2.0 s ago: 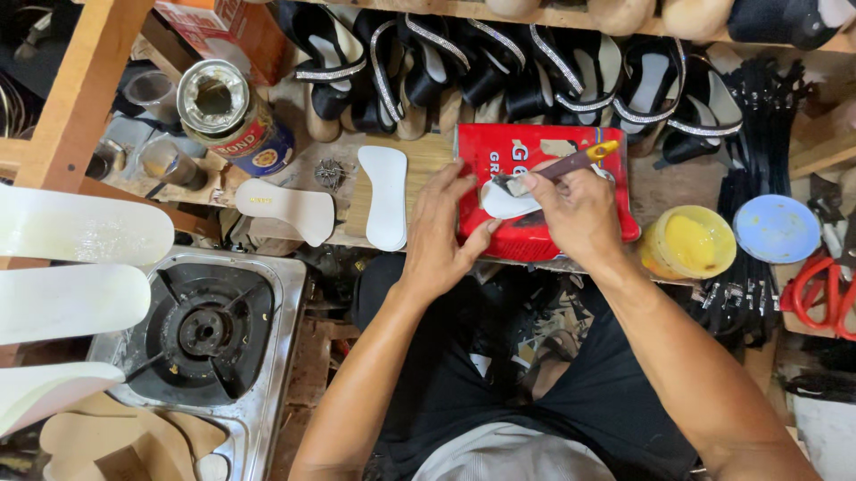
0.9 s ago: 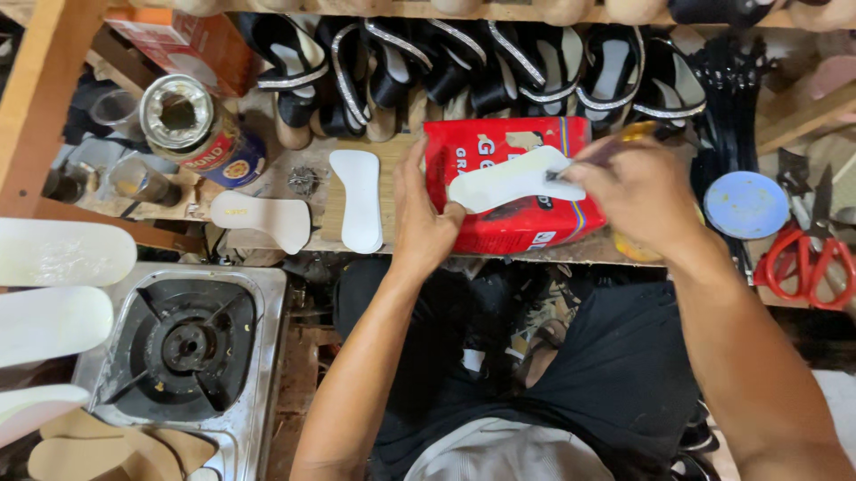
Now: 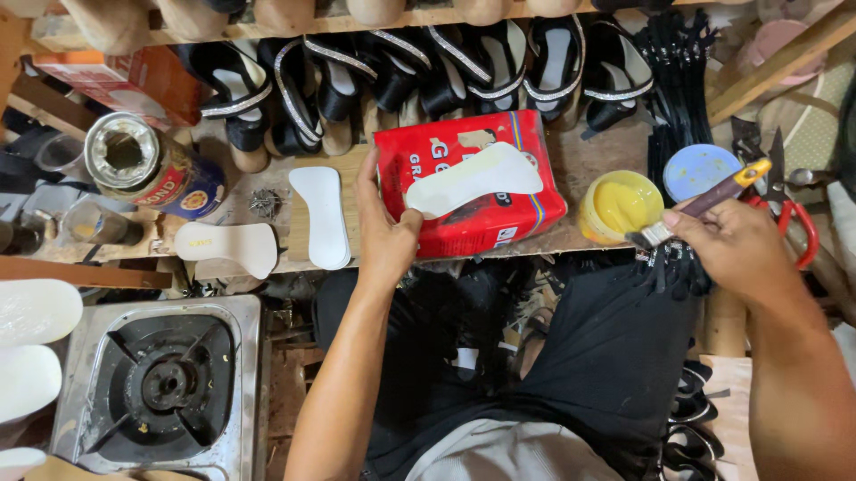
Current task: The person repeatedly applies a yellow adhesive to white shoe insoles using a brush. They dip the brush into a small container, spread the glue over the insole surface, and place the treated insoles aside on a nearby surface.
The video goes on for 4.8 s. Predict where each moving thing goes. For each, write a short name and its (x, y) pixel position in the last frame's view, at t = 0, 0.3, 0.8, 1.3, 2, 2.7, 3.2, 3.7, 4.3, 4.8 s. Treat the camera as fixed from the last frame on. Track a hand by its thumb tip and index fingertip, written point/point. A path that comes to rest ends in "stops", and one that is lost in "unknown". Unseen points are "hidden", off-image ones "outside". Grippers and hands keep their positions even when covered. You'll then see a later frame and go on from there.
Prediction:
glue brush with purple and yellow handle: (701, 203) (639, 146) (575, 144) (537, 152) (488, 167) (508, 150) (509, 152) (516, 130) (534, 126) (586, 136)
right hand: (673, 218)/(670, 213) (609, 165)/(606, 159) (549, 157)/(547, 155) (518, 168)/(520, 166) (470, 188)/(473, 182) (504, 174)/(526, 170) (499, 170)/(510, 165) (501, 143)/(511, 138) (512, 146)/(522, 139) (560, 164)/(568, 155)

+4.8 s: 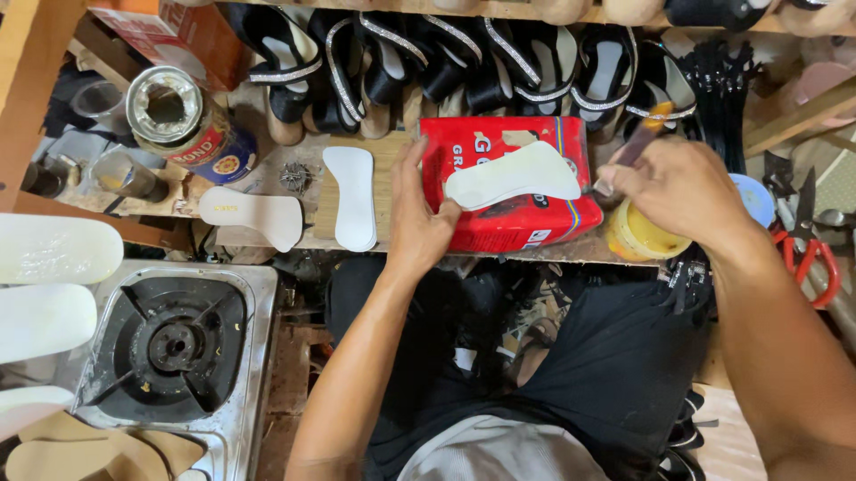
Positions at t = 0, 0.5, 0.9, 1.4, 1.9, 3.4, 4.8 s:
glue brush with purple and yellow handle: (633, 150) (490, 160) (587, 138) (479, 202) (532, 165) (552, 194) (549, 185)
white shoe insole: (512, 175) (480, 189) (512, 175) (533, 166) (492, 183) (521, 169) (503, 175)
left hand: (446, 202)/(422, 136) (447, 203)/(423, 136) (448, 200)/(425, 133) (445, 203)/(420, 138) (438, 186)/(417, 147) (481, 167)/(467, 125) (456, 173)/(457, 131)
right hand: (602, 174)/(610, 166) (482, 175)/(484, 171) (569, 150)/(582, 146) (482, 215)/(467, 195) (512, 171)/(509, 155) (534, 200)/(534, 173) (536, 199)/(534, 165)

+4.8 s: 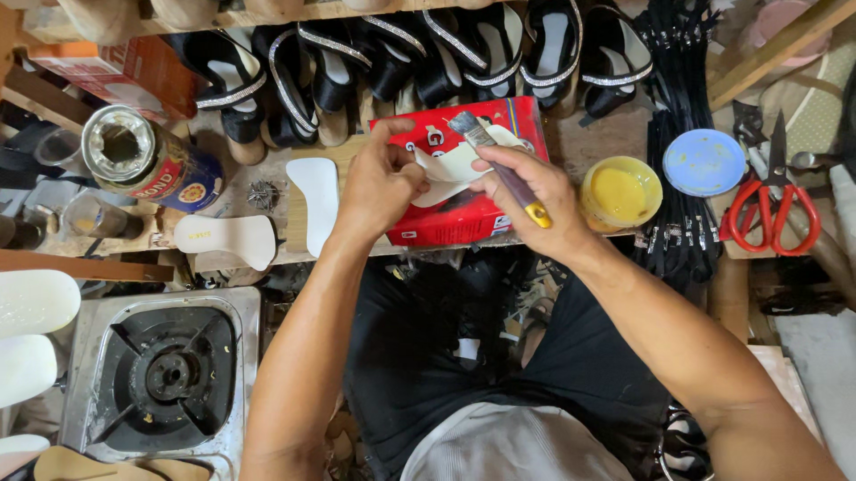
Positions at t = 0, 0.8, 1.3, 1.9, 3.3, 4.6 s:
glue brush with purple and yellow handle: (502, 170) (659, 178) (707, 182) (468, 154) (441, 162) (561, 110)
white shoe insole: (461, 164) (470, 166) (470, 166) (449, 176) (478, 157) (496, 139)
left hand: (412, 169)/(408, 128) (375, 183)/(358, 148) (376, 184)/(350, 141) (401, 177)/(358, 112) (408, 171)/(371, 103) (454, 206)/(446, 185)
right hand: (492, 185)/(484, 151) (640, 181)/(641, 181) (679, 196)/(681, 187) (454, 169)/(455, 166) (432, 194)/(423, 152) (519, 148)/(544, 88)

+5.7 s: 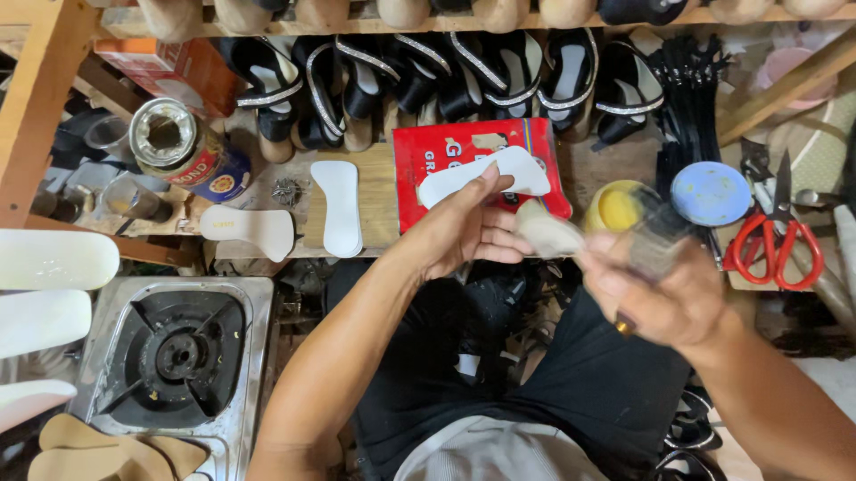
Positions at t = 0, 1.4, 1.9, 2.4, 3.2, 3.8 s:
glue brush with purple and yellow handle: (646, 261) (579, 255) (590, 255) (639, 214) (710, 208) (610, 140)
white shoe insole: (548, 231) outside (74, 196) stops
left hand: (493, 172)/(518, 185) outside unknown
right hand: (593, 261)/(611, 268) (546, 270)/(558, 249) (560, 268)/(569, 245) (609, 220)/(615, 199) (678, 211)/(681, 213) (579, 153)/(584, 146)

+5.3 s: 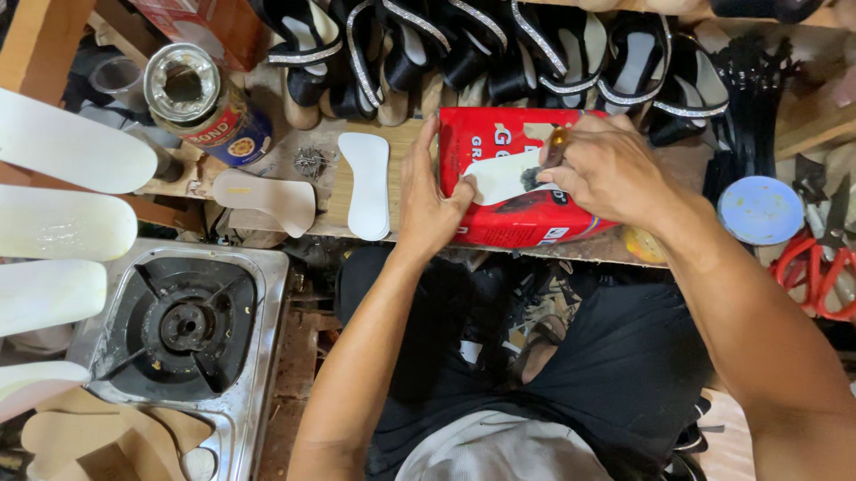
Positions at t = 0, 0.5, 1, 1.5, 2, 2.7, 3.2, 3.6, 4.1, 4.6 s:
glue brush with purple and yellow handle: (546, 158) (648, 133) (727, 224) (753, 248) (634, 130) (634, 163) (558, 166) (591, 158) (608, 133) (654, 154)
white shoe insole: (511, 176) (531, 172) (531, 171) (531, 172) (530, 171) (528, 171) (518, 170) (528, 171) stops
right hand: (546, 181)/(550, 165) (626, 156)/(635, 149) (709, 221)/(722, 221) (724, 258)/(722, 248) (610, 142)/(609, 135) (604, 172)/(606, 167) (537, 180)/(539, 174) (582, 173)/(594, 168) (587, 147)/(597, 143) (623, 171)/(622, 169)

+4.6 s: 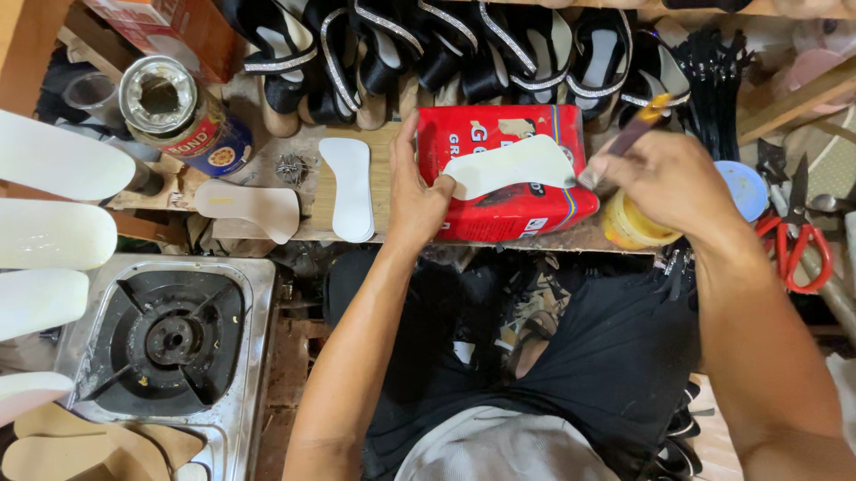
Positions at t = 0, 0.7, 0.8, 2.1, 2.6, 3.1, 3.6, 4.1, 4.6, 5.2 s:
glue brush with purple and yellow handle: (622, 142) (544, 131) (558, 124) (478, 167) (513, 144) (737, 117) outside (689, 214) (678, 182) (615, 253)
white shoe insole: (508, 166) (502, 168) (504, 166) (537, 158) (482, 171) (638, 135) (825, 93) (617, 252) (583, 190) (504, 131)
left hand: (446, 183)/(415, 110) (450, 184)/(413, 111) (447, 181)/(412, 110) (440, 166)/(407, 109) (452, 187)/(418, 117) (457, 179)/(457, 178) (472, 171)/(464, 165) (468, 164)/(456, 173) (490, 192)/(500, 181) (484, 107)/(470, 24)
right hand: (595, 159)/(594, 158) (531, 141)/(538, 136) (540, 136)/(545, 131) (468, 183)/(464, 157) (498, 148)/(497, 127) (708, 121)/(722, 108) (825, 147)/(842, 127) (649, 199)/(660, 196) (635, 182)/(646, 170) (590, 248)/(594, 246)

